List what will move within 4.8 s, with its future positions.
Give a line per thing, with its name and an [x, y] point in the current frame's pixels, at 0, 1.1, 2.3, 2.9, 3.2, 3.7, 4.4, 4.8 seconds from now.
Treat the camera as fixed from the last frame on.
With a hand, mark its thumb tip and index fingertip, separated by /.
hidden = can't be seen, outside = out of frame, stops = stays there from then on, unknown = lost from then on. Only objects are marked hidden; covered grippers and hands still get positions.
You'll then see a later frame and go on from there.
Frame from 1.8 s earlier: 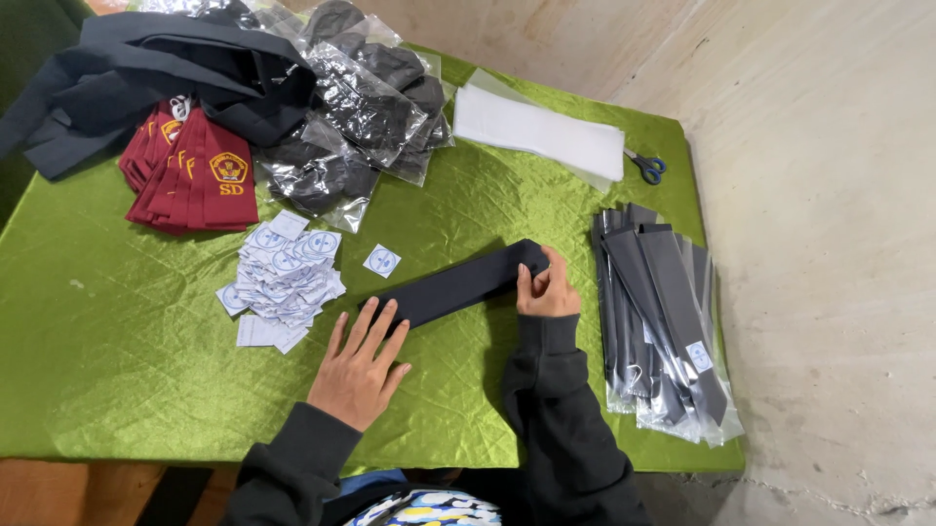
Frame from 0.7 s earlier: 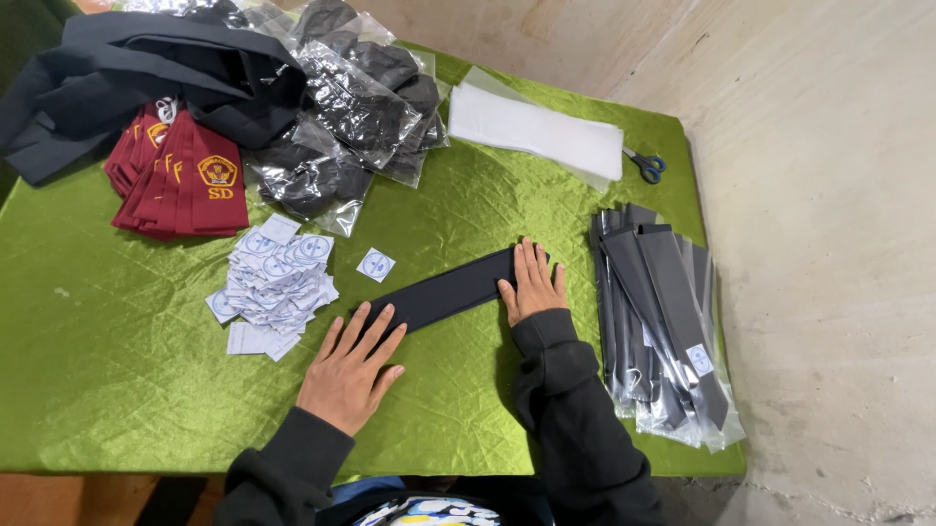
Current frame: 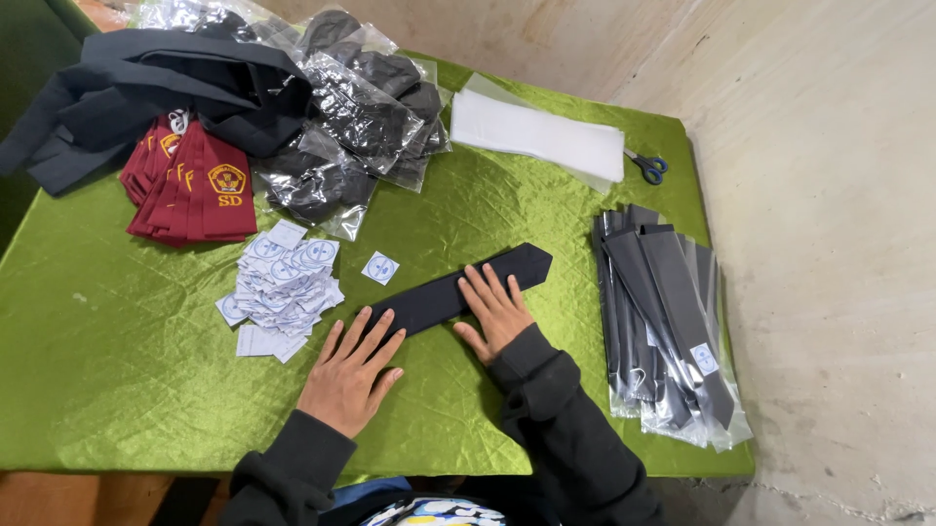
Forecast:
folded black necktie: [452, 294] [448, 295] [464, 308] [463, 310] [464, 312] [483, 334] stops
left hand: [398, 370]/[402, 327] [361, 347]/[382, 335] [427, 388]/[439, 351] [432, 397]/[436, 351] [437, 406]/[437, 365] [480, 380]/[492, 352] [493, 386]/[503, 353] [491, 381]/[503, 355]
right hand: [457, 323]/[463, 278] [536, 284]/[518, 263] [509, 258]/[537, 225] [469, 319]/[474, 271] [503, 268]/[529, 232] [520, 271]/[514, 256] [526, 276]/[526, 260] [522, 277]/[528, 252]

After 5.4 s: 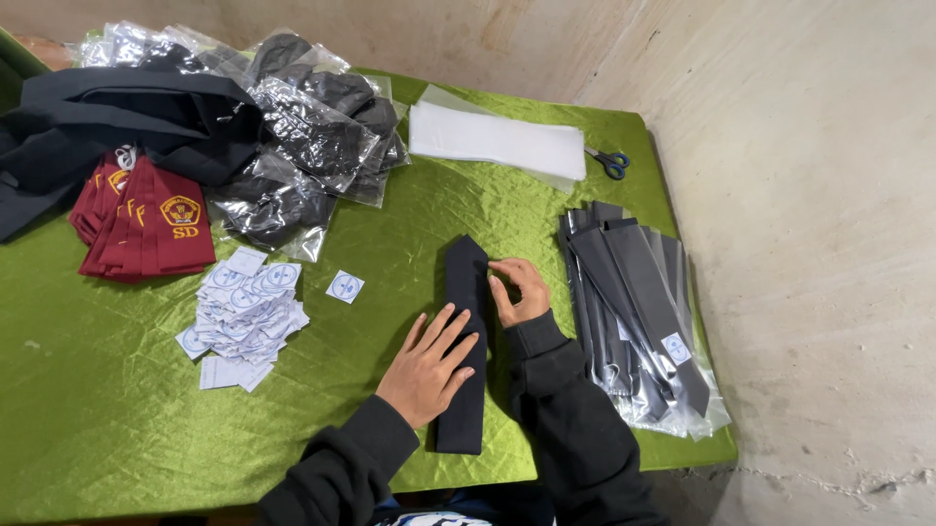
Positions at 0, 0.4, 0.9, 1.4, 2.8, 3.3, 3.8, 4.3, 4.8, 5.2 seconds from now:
white square label with blue logo: [345, 286] [345, 286] [345, 286] [345, 286] [350, 287] [349, 286] [364, 279] [468, 281] stops
left hand: [472, 370]/[476, 337] [474, 377]/[477, 343] [475, 378]/[478, 346] [473, 378]/[479, 344] [351, 278]/[343, 260] [349, 279]/[342, 268] [357, 264]/[351, 268] [454, 276]/[454, 263] [459, 284]/[461, 271] [453, 282]/[454, 278]
right hand: [490, 277]/[488, 264] [466, 290]/[459, 259] [461, 305]/[451, 272] [482, 282]/[479, 255] [504, 265]/[504, 255] [505, 264]/[504, 254] [509, 260]/[506, 252] [481, 276]/[484, 261] [482, 274]/[487, 259] [482, 274]/[477, 267]

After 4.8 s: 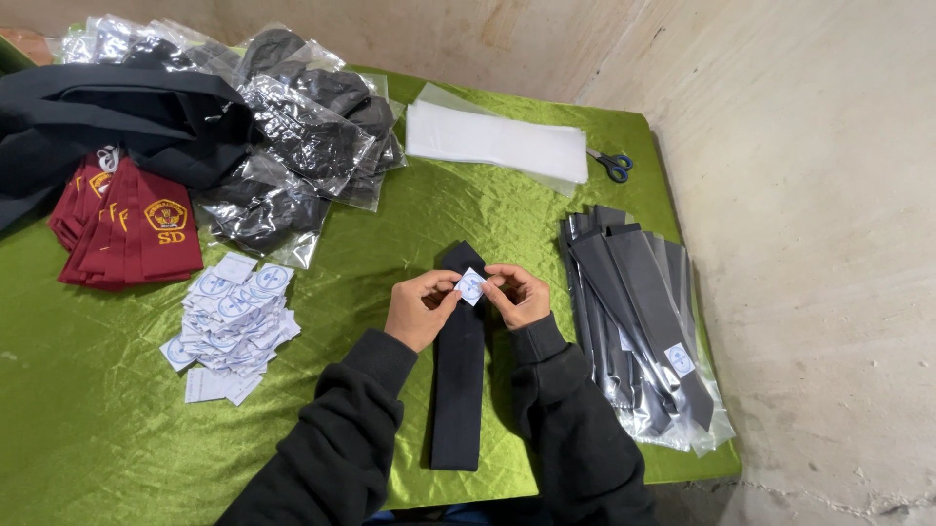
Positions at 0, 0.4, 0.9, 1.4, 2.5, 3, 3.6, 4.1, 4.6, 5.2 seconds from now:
clear plastic sleeve: hidden hidden hidden hidden hidden hidden hidden hidden [493, 142] [477, 170]
left hand: [457, 293]/[459, 279] [451, 290]/[452, 286] [456, 286]/[454, 268] [457, 289]/[464, 282] [450, 311]/[465, 299] [465, 327]/[468, 303] [464, 321]/[470, 301] [461, 311]/[470, 296] [433, 276]/[433, 267] [440, 234]/[430, 221]
right hand: [481, 282]/[486, 266] [481, 282]/[477, 275] [472, 294]/[477, 266] [475, 291]/[478, 271] [473, 313]/[476, 313] outside/[431, 469] [558, 215]/[562, 199] [565, 207]/[568, 202] [541, 187]/[539, 195] [516, 210]/[509, 214]

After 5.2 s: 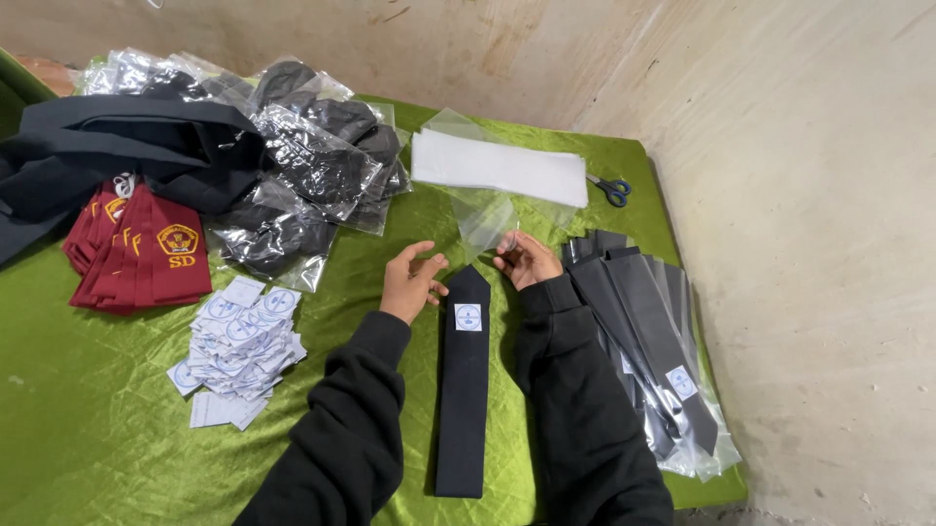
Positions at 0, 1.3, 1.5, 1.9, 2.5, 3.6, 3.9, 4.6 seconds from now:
clear plastic sleeve: [477, 197] [455, 204] [457, 203] [457, 204] [456, 205] [458, 203] [462, 202] [446, 207]
left hand: [441, 259]/[431, 247] [449, 266]/[439, 235] [458, 268]/[441, 238] [450, 261]/[437, 246] [438, 258]/[436, 257] [437, 259]/[433, 248] [441, 261]/[436, 249] [438, 278]/[444, 262]
right hand: [515, 236]/[508, 240] [483, 255]/[486, 260] [482, 254]/[486, 261] [479, 256]/[487, 261] [480, 292]/[494, 290] [468, 296]/[483, 277] [473, 289]/[492, 273] [475, 281]/[489, 262]

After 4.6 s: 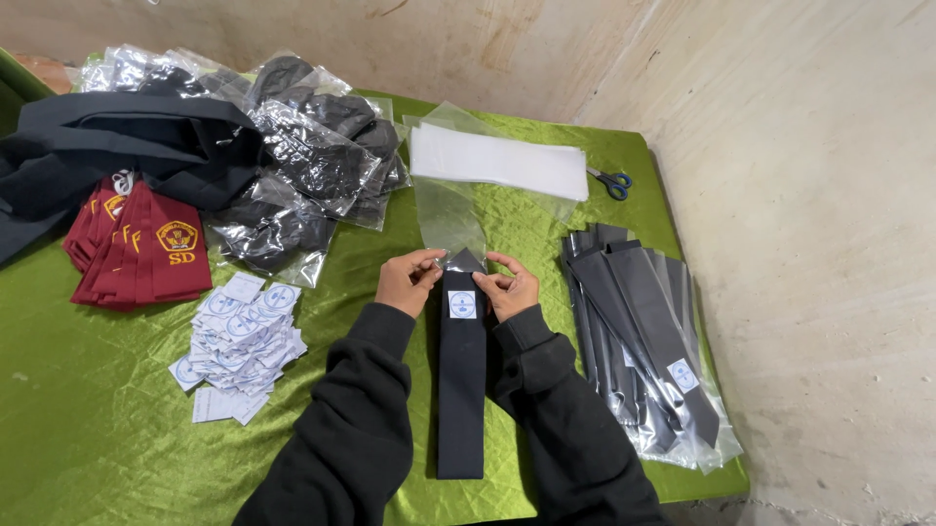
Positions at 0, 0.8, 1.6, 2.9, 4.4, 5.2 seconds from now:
left hand: [438, 272]/[444, 256] [435, 276]/[442, 254] [435, 280]/[415, 233] [433, 273]/[436, 247] [453, 307]/[421, 254] [444, 304]/[421, 258]
right hand: [476, 275]/[489, 255] [477, 278]/[485, 264] [474, 279]/[482, 270] [473, 280]/[482, 262] [469, 278]/[470, 274] [476, 289]/[475, 285]

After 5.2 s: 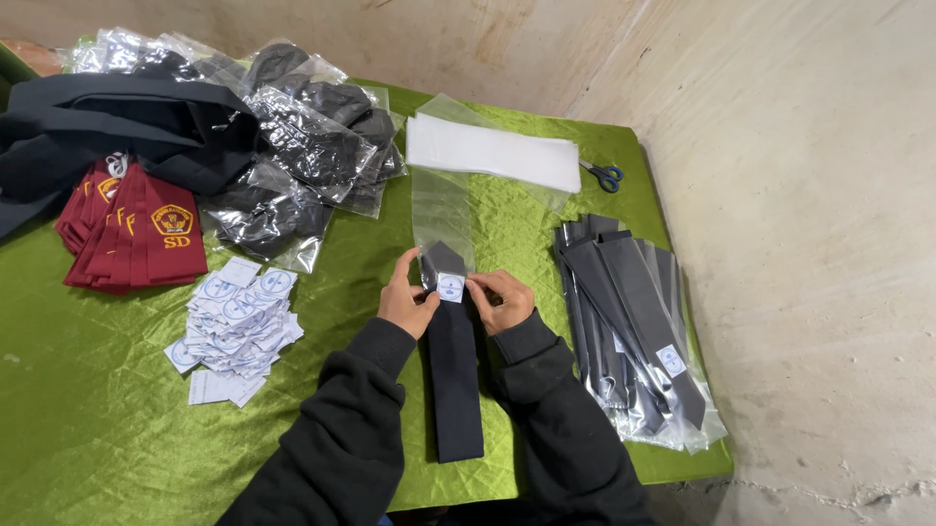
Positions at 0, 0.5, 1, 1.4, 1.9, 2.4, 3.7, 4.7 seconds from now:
clear plastic sleeve: [440, 203] [435, 205] [437, 209] [438, 210] [439, 212] [441, 212] [441, 240] [446, 329]
left hand: [439, 294]/[417, 248] [445, 295]/[426, 250] [443, 304]/[428, 282] [450, 306]/[444, 301] [451, 297]/[437, 307] [452, 303]/[432, 301] [453, 459]/[447, 423] [449, 454]/[439, 401]
right hand: [471, 279]/[470, 275] [460, 287]/[464, 282] [463, 286]/[467, 285] [463, 286]/[466, 286] [461, 287]/[465, 289] [461, 287]/[466, 291] [470, 326]/[471, 322] [471, 436]/[472, 431]

